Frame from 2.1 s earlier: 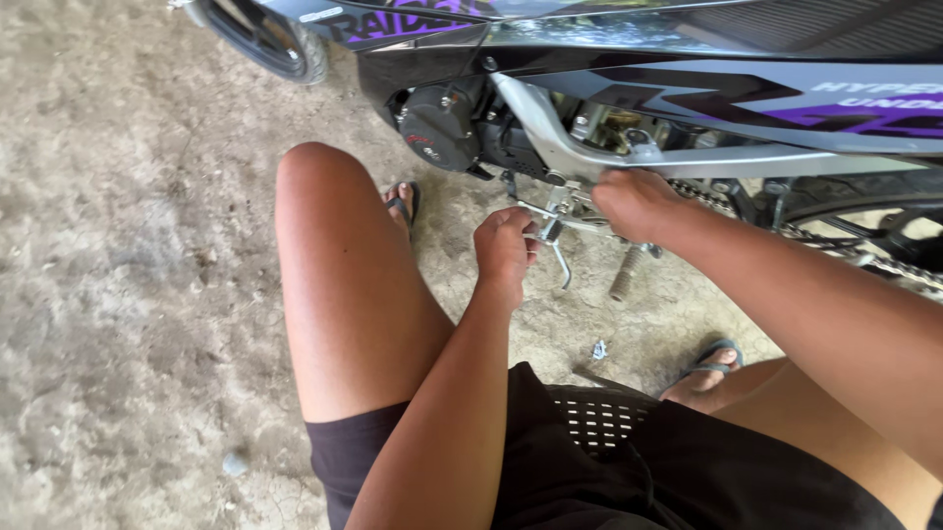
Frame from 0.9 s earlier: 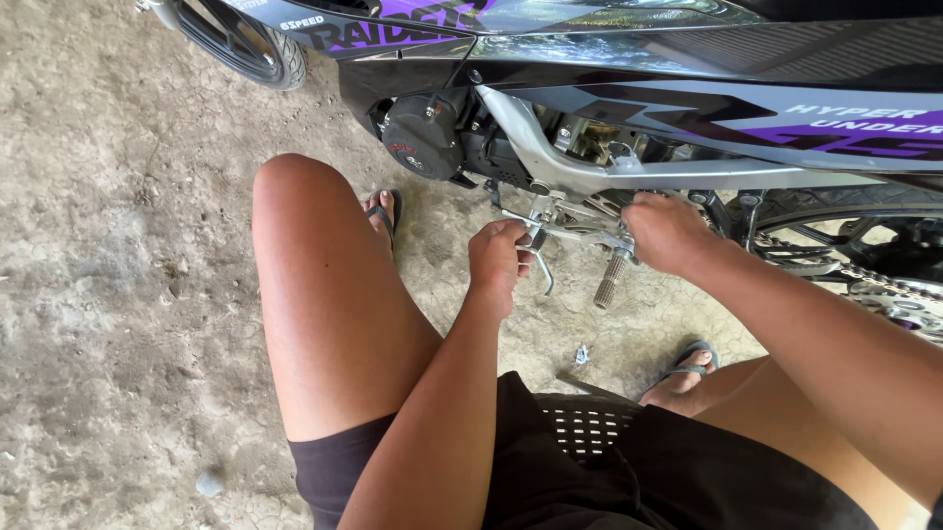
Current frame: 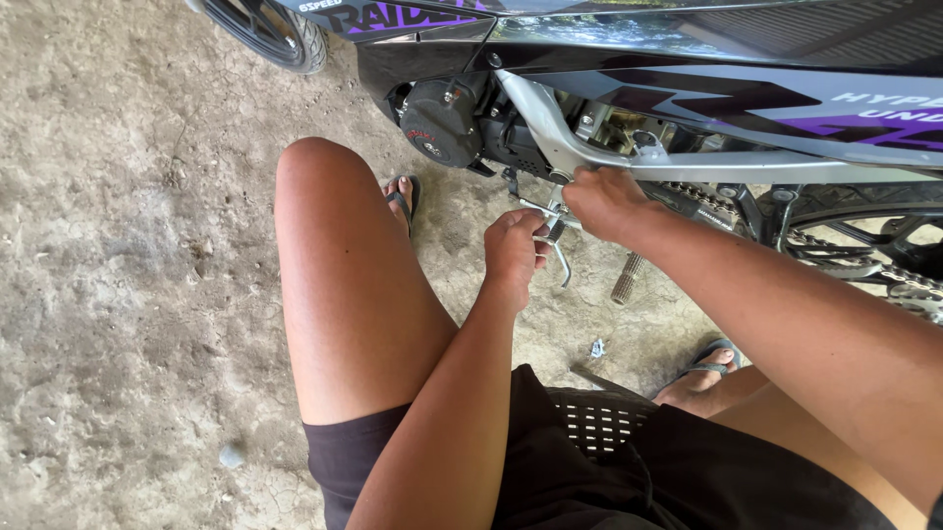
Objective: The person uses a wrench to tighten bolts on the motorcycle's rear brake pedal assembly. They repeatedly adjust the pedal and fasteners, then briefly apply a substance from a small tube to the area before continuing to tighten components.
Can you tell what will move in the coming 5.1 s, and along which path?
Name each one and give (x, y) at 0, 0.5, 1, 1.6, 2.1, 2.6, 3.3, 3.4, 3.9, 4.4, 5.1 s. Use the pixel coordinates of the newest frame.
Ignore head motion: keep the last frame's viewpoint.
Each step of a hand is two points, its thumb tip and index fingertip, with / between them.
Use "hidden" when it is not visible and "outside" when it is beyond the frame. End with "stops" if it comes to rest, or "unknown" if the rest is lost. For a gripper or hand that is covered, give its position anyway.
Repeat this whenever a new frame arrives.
left hand: (537, 219)/(543, 216) (538, 216)/(543, 215) (539, 221)/(543, 220) (539, 224)/(545, 223) (541, 224)/(547, 223) (547, 226)/(554, 226) (552, 225)/(558, 225) (555, 227)/(562, 226) (557, 227)/(562, 227) (562, 224)/(568, 225) (562, 339)/(552, 352)
right hand: (592, 206)/(589, 206) (588, 205)/(590, 209) (647, 233)/(649, 230) (600, 208)/(597, 218) (602, 210)/(601, 217) (653, 238)/(652, 233) (592, 202)/(596, 211) (589, 204)/(592, 213) (632, 225)/(625, 222) (607, 211)/(606, 217) (628, 219)/(624, 221)

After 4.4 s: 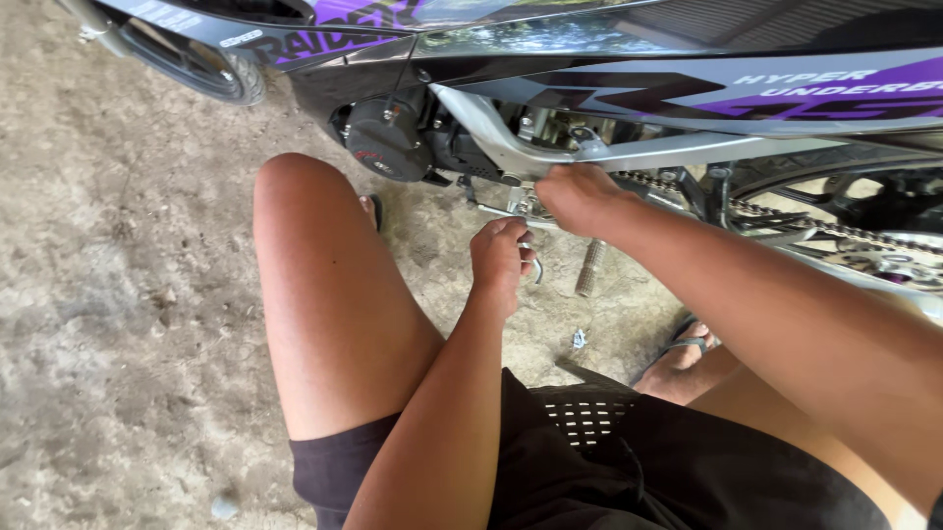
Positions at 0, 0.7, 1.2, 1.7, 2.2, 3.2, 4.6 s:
small grey crumpled scrubbing pad: (564, 183) (567, 180) (596, 212) (607, 255) (600, 294) (568, 251) (561, 259)
dark perforated plastic stool: (581, 418) (581, 418) (572, 412) (550, 417) (501, 415) (480, 418) (480, 418)
left hand: (521, 224)/(527, 223) (544, 335)/(537, 349) (554, 375)/(518, 381) (522, 378)/(488, 392) (496, 360)/(474, 352) (520, 267)/(510, 288) (517, 259)/(516, 275)
right hand: (562, 203)/(563, 209) (585, 207)/(582, 209) (593, 218)/(592, 214) (606, 260)/(605, 256) (597, 299)/(596, 294) (575, 274)/(569, 266) (574, 273)/(569, 259)

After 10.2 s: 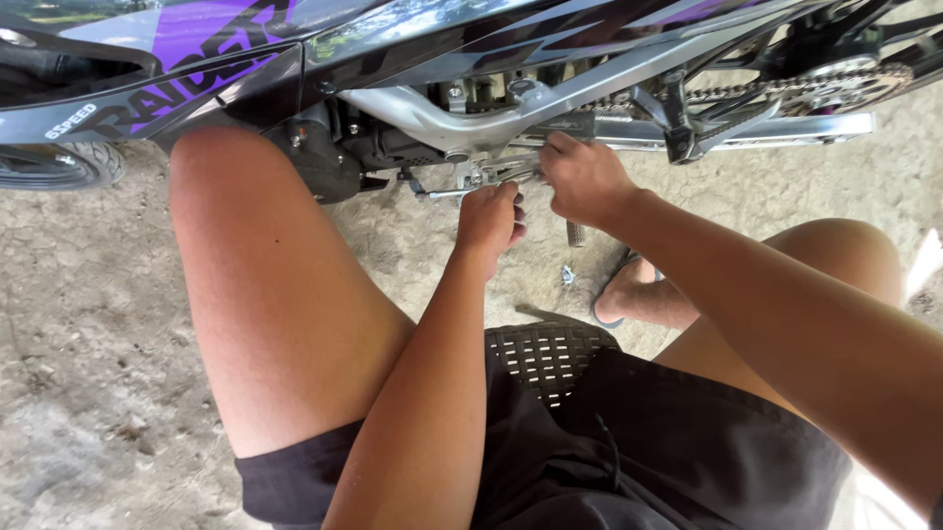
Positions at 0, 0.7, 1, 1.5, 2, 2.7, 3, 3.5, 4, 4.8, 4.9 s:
left hand: (514, 186)/(520, 206) (517, 181)/(524, 197) (509, 186)/(516, 203) (506, 183)/(514, 200) (498, 179)/(508, 200) (488, 183)/(498, 202) (495, 180)/(505, 199) stops
right hand: (566, 180)/(556, 171) (571, 176)/(562, 164) (585, 184)/(577, 167) (582, 178)/(574, 166) (572, 175)/(561, 165) (566, 185)/(555, 169) (556, 177)/(547, 166) (559, 175)/(549, 166) (570, 187)/(562, 165) stops

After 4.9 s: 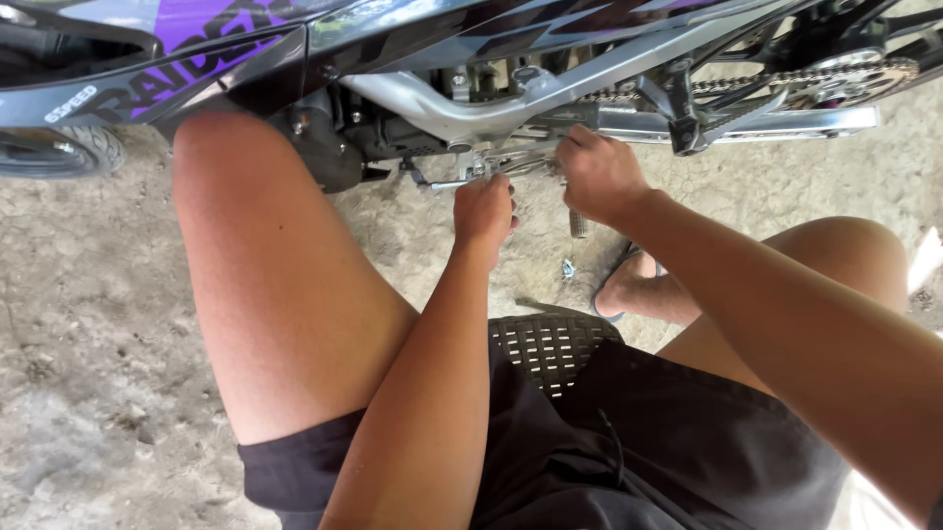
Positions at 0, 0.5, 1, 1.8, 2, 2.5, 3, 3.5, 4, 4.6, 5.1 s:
small grey crumpled scrubbing pad: (558, 160) (581, 162) (605, 164) (605, 139) (597, 137) (578, 145) (573, 135) (567, 143) (568, 129) (555, 140) (557, 138)
left hand: (502, 180)/(513, 197) (501, 177)/(512, 195) (510, 181)/(516, 198) (578, 143)/(588, 138) (583, 141)/(585, 135) (564, 138)/(565, 138) (565, 140)/(558, 122) (548, 154)/(544, 112) (565, 144)/(556, 112) (544, 139)/(544, 125) (544, 138)/(541, 126)
right hand: (577, 178)/(568, 167) (557, 166)/(551, 159) (611, 165)/(612, 165) (617, 140)/(607, 140) (611, 139)/(600, 142) (595, 136)/(582, 143) (590, 133)/(581, 130) (587, 151)/(586, 137) (586, 136)/(589, 124) (574, 145)/(565, 128) (572, 153)/(567, 130)

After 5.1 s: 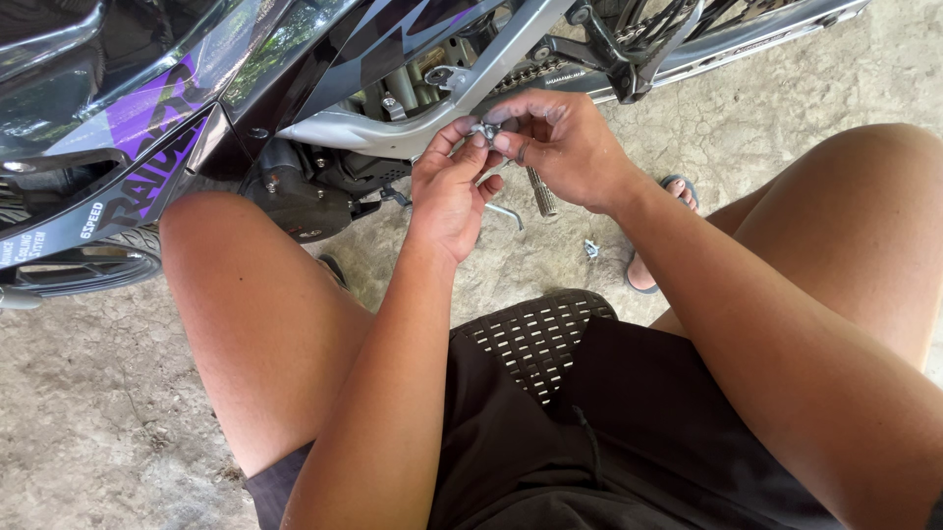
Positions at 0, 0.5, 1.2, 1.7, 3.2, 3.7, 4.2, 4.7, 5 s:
small grey crumpled scrubbing pad: (488, 132) (526, 127) (507, 147) (521, 148) (525, 140) (541, 138) (537, 143) (547, 143) (552, 145)
left hand: (479, 136)/(477, 126) (434, 163)/(437, 157) (443, 202)/(456, 212) (440, 196)/(453, 211) (476, 175)/(481, 172) stops
right hand: (500, 143)/(490, 123) (528, 127)/(529, 122) (518, 150)/(516, 151) (532, 154)/(528, 151) (532, 142)/(532, 144) (552, 135)/(553, 138) (537, 149)/(544, 148) (538, 140)/(550, 143) (541, 137)/(554, 144)

